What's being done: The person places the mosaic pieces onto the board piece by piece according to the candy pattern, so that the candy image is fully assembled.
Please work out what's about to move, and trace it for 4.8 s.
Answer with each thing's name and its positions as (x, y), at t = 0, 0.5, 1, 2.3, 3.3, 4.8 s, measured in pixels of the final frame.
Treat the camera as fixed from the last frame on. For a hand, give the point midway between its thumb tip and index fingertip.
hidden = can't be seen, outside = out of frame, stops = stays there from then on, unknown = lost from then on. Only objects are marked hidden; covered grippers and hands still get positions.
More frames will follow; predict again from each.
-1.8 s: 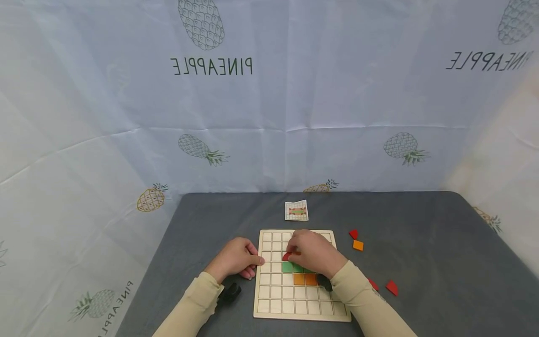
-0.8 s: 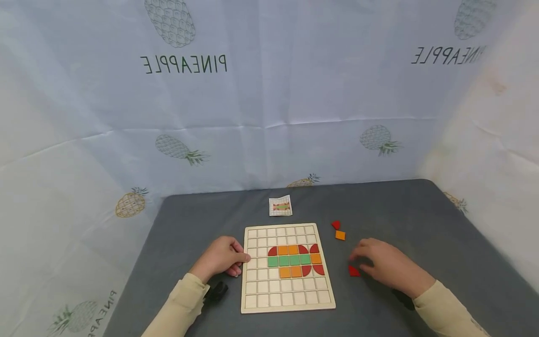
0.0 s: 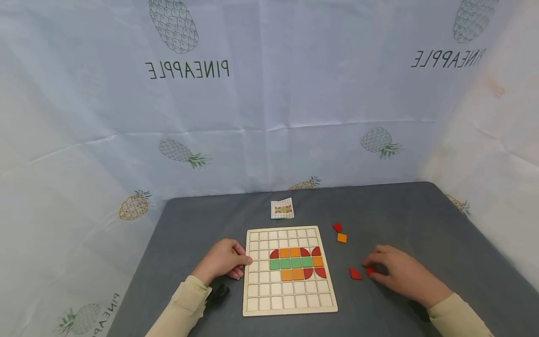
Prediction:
red quarter-circle mosaic piece: (371, 271) (373, 272) (332, 260) (276, 273) stops
right hand: (370, 280) (376, 281) (333, 269) (277, 280) (277, 280) (341, 233)

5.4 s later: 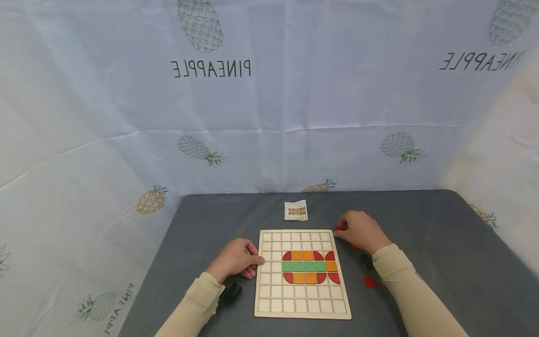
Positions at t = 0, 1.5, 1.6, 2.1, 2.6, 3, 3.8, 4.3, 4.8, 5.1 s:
red quarter-circle mosaic piece: (339, 228) (275, 254) stops
orange square mosaic piece: (357, 243) (357, 243) (357, 243) (357, 243) (357, 243) (357, 243) (357, 243) (349, 245) (314, 250) (286, 256)
right hand: (338, 236) (276, 260) (276, 260) (277, 260) (297, 249) (343, 245) (362, 250) (352, 252) (315, 257) (289, 264)

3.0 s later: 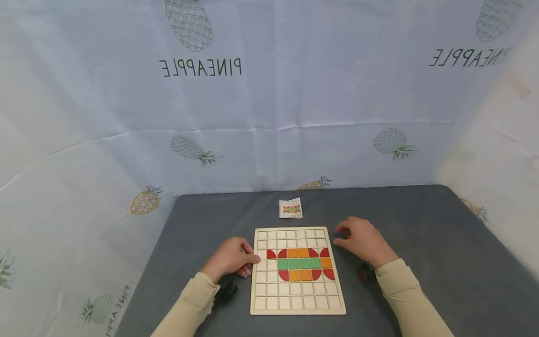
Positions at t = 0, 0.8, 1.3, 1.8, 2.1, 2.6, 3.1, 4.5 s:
orange square mosaic piece: (350, 240) (351, 240) (343, 242) (308, 248) (280, 255) (271, 263) stops
right hand: (336, 242) (356, 246) (346, 248) (309, 254) (283, 262) (272, 269) (272, 270) (310, 262)

